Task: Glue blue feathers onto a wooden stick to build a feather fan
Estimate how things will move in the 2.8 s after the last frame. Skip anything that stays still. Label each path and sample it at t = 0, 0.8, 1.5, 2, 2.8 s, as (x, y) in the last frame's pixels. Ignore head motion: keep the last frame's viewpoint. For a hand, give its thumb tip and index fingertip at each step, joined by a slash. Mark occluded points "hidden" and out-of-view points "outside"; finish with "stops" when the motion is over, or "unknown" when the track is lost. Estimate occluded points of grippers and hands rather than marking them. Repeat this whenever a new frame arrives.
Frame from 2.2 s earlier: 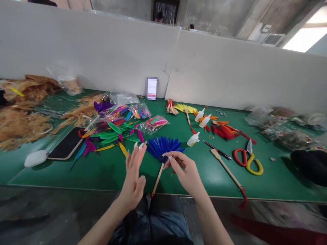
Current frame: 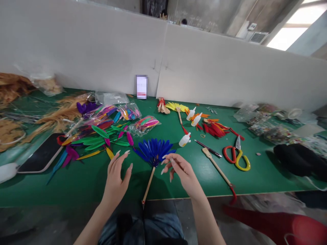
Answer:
left hand: (131, 167)/(129, 155) (153, 187)/(149, 196) (136, 198)/(131, 211) (144, 193)/(136, 207) (142, 193)/(137, 205)
right hand: (171, 159)/(164, 158) (154, 186)/(157, 174) (140, 206)/(141, 180) (147, 202)/(146, 176) (152, 182)/(150, 172)

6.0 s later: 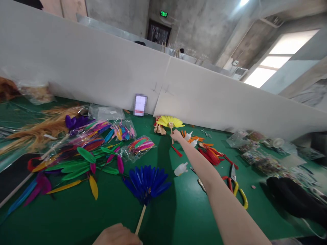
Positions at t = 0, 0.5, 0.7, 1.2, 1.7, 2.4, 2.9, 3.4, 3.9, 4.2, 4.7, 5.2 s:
large bag of multicolored feathers: (87, 135) (87, 135) (87, 135) (87, 135) (87, 135) (87, 135) (87, 135) (87, 135) (93, 141) (92, 143) (85, 133) (99, 143)
right hand: (168, 135)/(170, 134) (169, 136)/(171, 134) (173, 131)/(176, 128) (179, 201)/(173, 201) (182, 205)/(178, 199) (178, 203)/(176, 199) (176, 200)/(176, 198) (176, 202)/(176, 199) (175, 201)/(175, 198) (173, 199)/(173, 196) (149, 185)/(148, 181) (125, 155)/(132, 147)

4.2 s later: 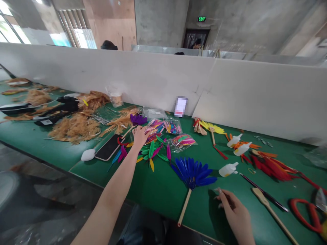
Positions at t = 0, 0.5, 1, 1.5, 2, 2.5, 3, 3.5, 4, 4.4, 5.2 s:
large bag of multicolored feathers: (152, 129) (153, 119) (162, 126) (160, 126) (146, 127) (148, 124) (159, 122) stops
bag of mostly pink and orange feathers: (182, 142) (182, 142) (182, 142) (182, 142) (182, 142) (182, 142) (188, 137) (192, 131) (195, 131) (197, 138) (203, 140)
left hand: (150, 131)/(147, 127) (145, 126)/(147, 122) (149, 128)/(151, 125) (149, 128)/(148, 123) (144, 127)/(141, 123) (150, 128)/(147, 124) (180, 130)/(181, 132) (182, 118)/(177, 125) (183, 115)/(183, 114) (190, 140)/(189, 138) (205, 137)/(197, 141)
right hand: (219, 192)/(218, 192) (197, 167)/(194, 166) (175, 140)/(178, 137) (185, 139)/(183, 140) (200, 138)/(199, 142) (207, 140)/(206, 143) (201, 140)/(202, 142) (202, 137)/(198, 134) (201, 139)/(200, 138) (206, 138)/(200, 136) (207, 139)/(203, 138)

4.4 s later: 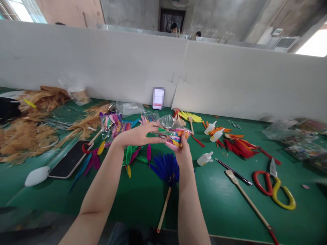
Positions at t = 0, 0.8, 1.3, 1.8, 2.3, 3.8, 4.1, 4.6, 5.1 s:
bag of mostly pink and orange feathers: (173, 133) (179, 136) (175, 131) (169, 134) (167, 134) stops
left hand: (163, 140)/(163, 137) (175, 137)/(167, 143) (159, 123)/(164, 122) (150, 122)/(153, 108) (150, 112)/(147, 121) (166, 138)/(165, 132) (160, 135)/(161, 133) (163, 138)/(164, 130) (167, 137)/(162, 133)
right hand: (182, 133)/(177, 131) (183, 133)/(179, 133) (183, 133)/(178, 132) (176, 141)/(177, 135) (177, 137)/(177, 134) (161, 141)/(161, 137) (165, 139)/(164, 136) stops

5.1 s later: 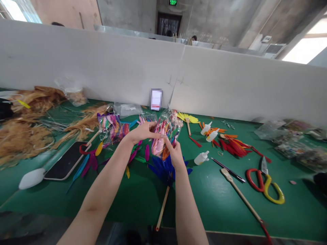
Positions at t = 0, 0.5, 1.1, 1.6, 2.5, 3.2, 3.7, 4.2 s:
bag of mostly pink and orange feathers: (165, 136) (164, 137) (161, 133) (162, 139) (154, 155) (156, 157) (152, 155) (160, 164)
left hand: (165, 137)/(161, 133) (163, 138)/(151, 137) (158, 132)/(153, 134) (160, 133)/(159, 134) (152, 131)/(160, 129) (167, 142)/(170, 133) (158, 120)/(157, 131) (157, 123)/(161, 128)
right hand: (165, 139)/(162, 137) (158, 143)/(160, 139) (168, 137)/(164, 135) (174, 134)/(169, 132) (172, 137)/(171, 134) (175, 134)/(169, 132) (182, 132)/(172, 134) (195, 115)/(184, 127)

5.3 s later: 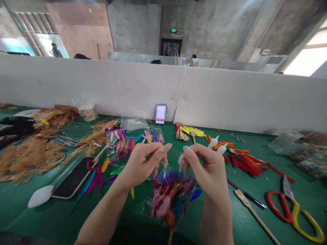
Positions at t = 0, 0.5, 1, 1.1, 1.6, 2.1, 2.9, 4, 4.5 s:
bag of mostly pink and orange feathers: (171, 195) (165, 182) (173, 179) (171, 180) (173, 193) (168, 169) (179, 160) (179, 160) hidden
bag of blue, pink and yellow feathers: (153, 136) (153, 136) hidden hidden hidden hidden (154, 135) (178, 129) (178, 137)
left hand: (166, 145)/(162, 165) (142, 129)/(154, 142) (158, 144)/(158, 151) (158, 142)/(158, 152) (149, 144)/(159, 144) (155, 143)/(159, 144) (154, 144)/(153, 142) (172, 140)/(169, 137) (171, 144)/(168, 149)
right hand: (185, 149)/(184, 163) (178, 152)/(176, 158) (190, 141)/(181, 146) (185, 144)/(179, 142) (198, 149)/(193, 142) (184, 154)/(189, 156) (208, 138)/(211, 128) (178, 141)/(174, 138) (180, 144)/(179, 140)

